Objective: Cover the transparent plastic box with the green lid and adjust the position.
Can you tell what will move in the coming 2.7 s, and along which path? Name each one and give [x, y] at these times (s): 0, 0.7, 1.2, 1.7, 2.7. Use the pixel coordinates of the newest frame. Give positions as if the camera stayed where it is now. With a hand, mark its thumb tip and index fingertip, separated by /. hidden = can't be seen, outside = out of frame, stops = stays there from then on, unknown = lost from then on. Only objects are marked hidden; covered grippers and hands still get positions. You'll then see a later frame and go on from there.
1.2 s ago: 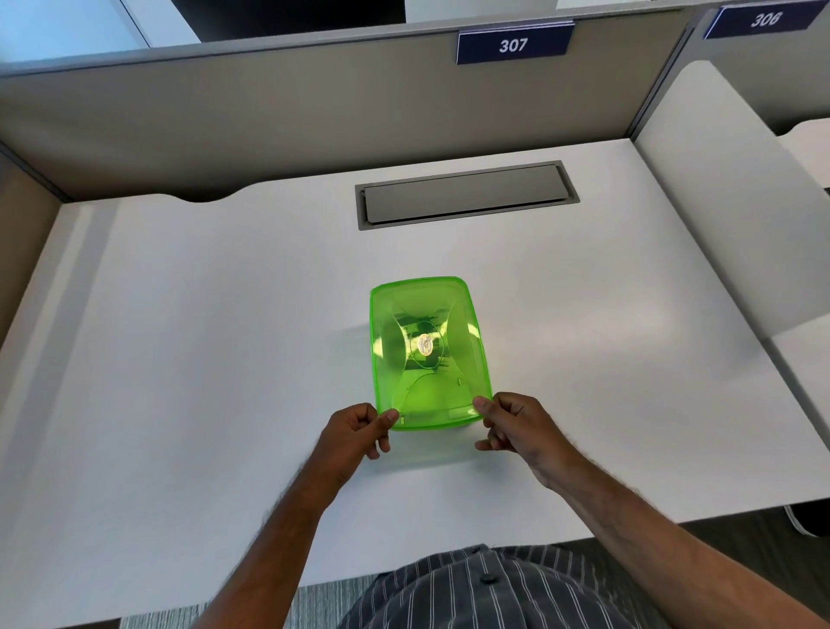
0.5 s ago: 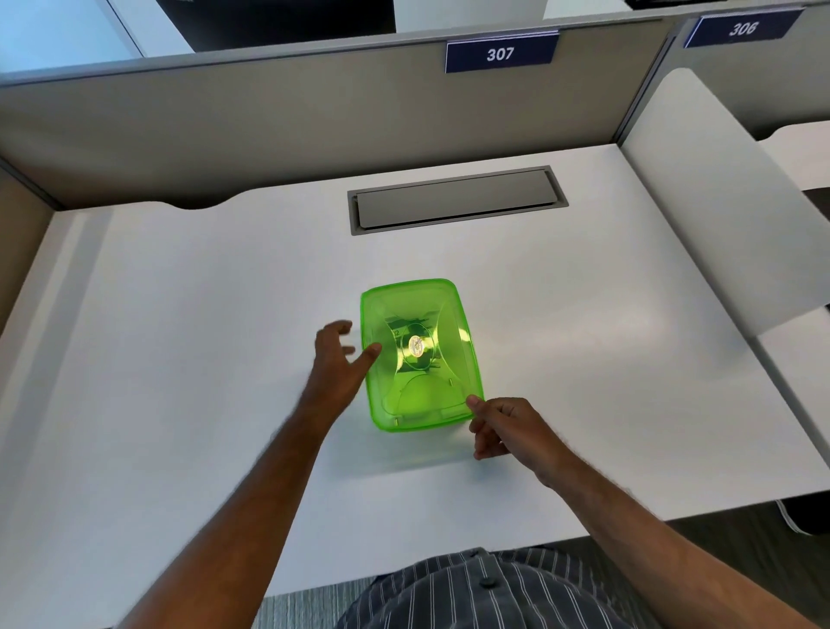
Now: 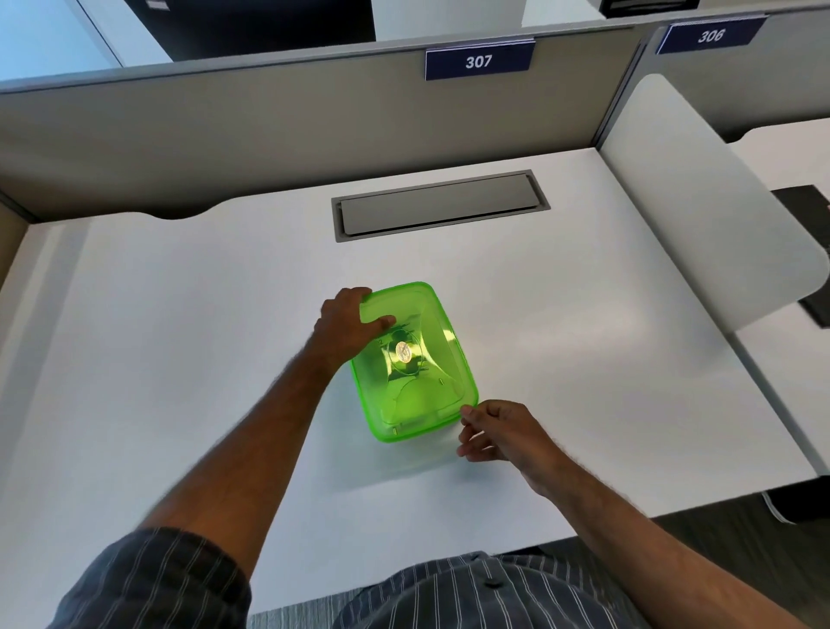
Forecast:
transparent plastic box with green lid: [411, 362] [412, 386] [424, 372] [416, 332] [393, 240]
left hand: [390, 319]/[366, 294] [353, 388]/[329, 393] [357, 392]/[346, 383] [352, 345]/[347, 333] [339, 247]/[341, 241]
right hand: [461, 411]/[464, 428] [490, 369]/[486, 365] [487, 346]/[479, 335] [477, 307]/[470, 304] [446, 222]/[440, 226]

